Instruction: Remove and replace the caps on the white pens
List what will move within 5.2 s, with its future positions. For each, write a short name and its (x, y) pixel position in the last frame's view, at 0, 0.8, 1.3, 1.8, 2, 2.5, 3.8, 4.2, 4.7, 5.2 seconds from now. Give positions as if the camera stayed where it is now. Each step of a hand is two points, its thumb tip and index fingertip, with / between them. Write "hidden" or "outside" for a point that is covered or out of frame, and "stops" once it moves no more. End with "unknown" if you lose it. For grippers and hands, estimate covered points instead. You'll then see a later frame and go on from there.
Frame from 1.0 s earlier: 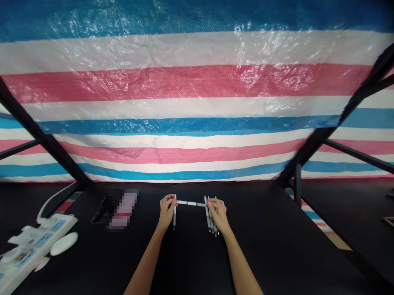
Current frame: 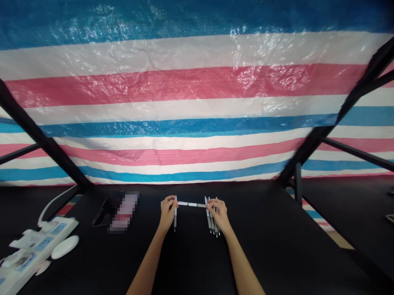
white pen with grey grip: (191, 204) (194, 205) (193, 203) (193, 209) (192, 211) (193, 214) (191, 214) (190, 212) stops
left hand: (175, 201)/(178, 208) (179, 201)/(181, 201) (181, 195)/(180, 191) (189, 195)/(188, 187) (190, 194)/(191, 188) (194, 197)/(195, 190) (191, 196)/(192, 191) (191, 196)/(191, 188) (191, 196)/(192, 190) (190, 195)/(189, 187)
right hand: (207, 204)/(207, 209) (210, 202)/(209, 215) (206, 205)/(206, 217) (215, 200)/(212, 210) (216, 200)/(212, 209) (216, 200)/(213, 207) (221, 203)/(228, 211) (220, 201)/(226, 209) (220, 202)/(224, 209) (216, 200)/(219, 203)

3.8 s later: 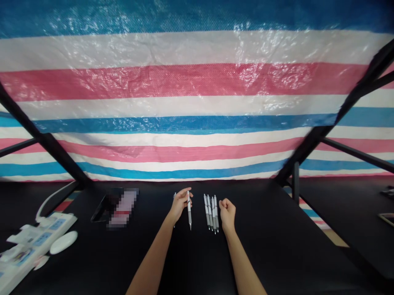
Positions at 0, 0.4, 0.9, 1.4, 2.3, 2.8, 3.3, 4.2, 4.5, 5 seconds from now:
white pen with grey grip: (190, 211) (189, 209) (189, 210) (188, 208) (179, 207) (178, 209) (177, 209) hidden hidden (177, 210)
white pen with grey grip: (216, 213) (216, 213) (216, 213) (216, 213) (216, 213) (216, 213) (216, 213) (216, 215) (208, 201) (192, 202)
left hand: (190, 194)/(191, 188) (190, 193)/(191, 186) (190, 194)/(191, 187) (189, 192)/(189, 184) (179, 193)/(178, 186) (179, 196)/(181, 191) (179, 195)/(182, 192) (184, 196)/(185, 193) (187, 198)/(188, 190) (181, 196)/(183, 195)
right hand: (220, 200)/(227, 208) (219, 198)/(225, 206) (219, 200)/(223, 207) (215, 198)/(218, 200) (213, 199)/(215, 202) (214, 198)/(216, 201) (215, 201)/(219, 204) (218, 209)/(218, 214) (212, 202)/(212, 205) (206, 200)/(205, 198)

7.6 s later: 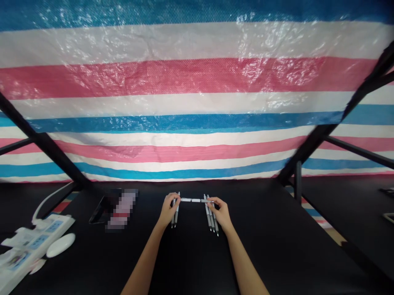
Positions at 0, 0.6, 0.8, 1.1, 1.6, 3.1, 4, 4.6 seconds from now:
left hand: (179, 198)/(180, 200) (178, 196)/(178, 207) (177, 196)/(178, 207) (179, 198)/(181, 200) (177, 196)/(179, 201) stops

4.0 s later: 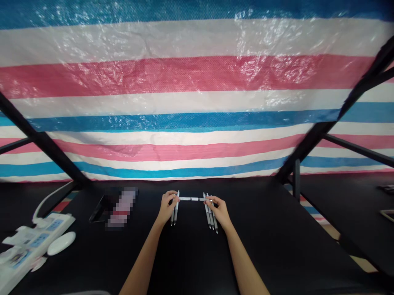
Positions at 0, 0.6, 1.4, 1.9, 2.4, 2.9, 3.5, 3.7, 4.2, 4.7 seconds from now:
white pen with grey grip: (193, 199) (193, 200) (191, 199) (191, 198) (191, 198) (192, 200) (192, 200) (191, 196) (192, 205) (188, 207)
left hand: (177, 196)/(180, 201) (177, 197)/(179, 202) (175, 196)/(177, 201) (174, 195)/(176, 201) (174, 196)/(177, 201) (176, 196)/(178, 201) (175, 194)/(178, 199) (177, 189)/(179, 190) (189, 192)/(184, 183) (188, 191)/(185, 183)
right hand: (206, 200)/(205, 198) (209, 197)/(205, 204) (209, 197)/(206, 202) (207, 198)/(205, 200) (206, 199)/(206, 201) (207, 198)/(207, 209) (206, 199)/(206, 211) (204, 201)/(204, 212) (214, 196)/(209, 204) (217, 194)/(212, 201)

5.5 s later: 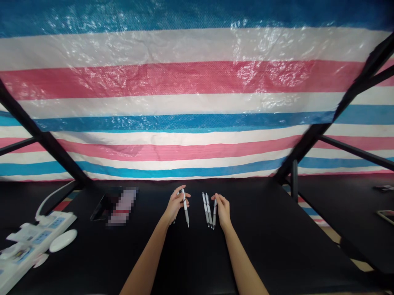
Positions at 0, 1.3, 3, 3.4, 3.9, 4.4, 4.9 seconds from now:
white pen with grey grip: (186, 208) (182, 208) (167, 207) stops
white pen with grey grip: (215, 212) (215, 212) (215, 212) (213, 213) (211, 210) (209, 202) (202, 202)
left hand: (186, 192)/(185, 185) (187, 193)/(188, 187) (170, 195)/(173, 188) (170, 197)/(172, 187) (172, 193)/(172, 187) (194, 200)/(198, 196) (195, 200)/(194, 192)
right hand: (216, 194)/(212, 200) (215, 194)/(211, 201) (214, 194)/(211, 201) (213, 199)/(214, 200) (212, 200)/(211, 195) (209, 200)/(208, 197) (204, 201)/(200, 201)

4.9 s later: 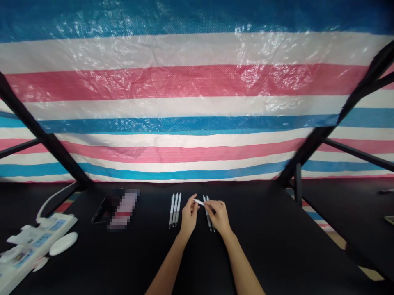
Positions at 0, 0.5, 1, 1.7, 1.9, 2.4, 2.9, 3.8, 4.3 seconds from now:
white pen with grey grip: (204, 205) (201, 200) (196, 204) (192, 203) (192, 203) (192, 203) (192, 205) (190, 203) (186, 201)
left hand: (197, 203)/(196, 195) (193, 200)/(193, 198) (181, 198)/(182, 206) (175, 199)/(179, 203) (176, 199)/(179, 202) (176, 199)/(179, 201) (177, 199)/(179, 203) (173, 197)/(174, 209) (168, 196)/(173, 202)
right hand: (206, 204)/(202, 204) (216, 199)/(212, 199) (206, 205)/(205, 203) (206, 205)/(206, 205) (206, 204)/(205, 203) (207, 203)/(204, 206) (206, 205)/(204, 205) (208, 205)/(206, 203) (215, 202)/(213, 201)

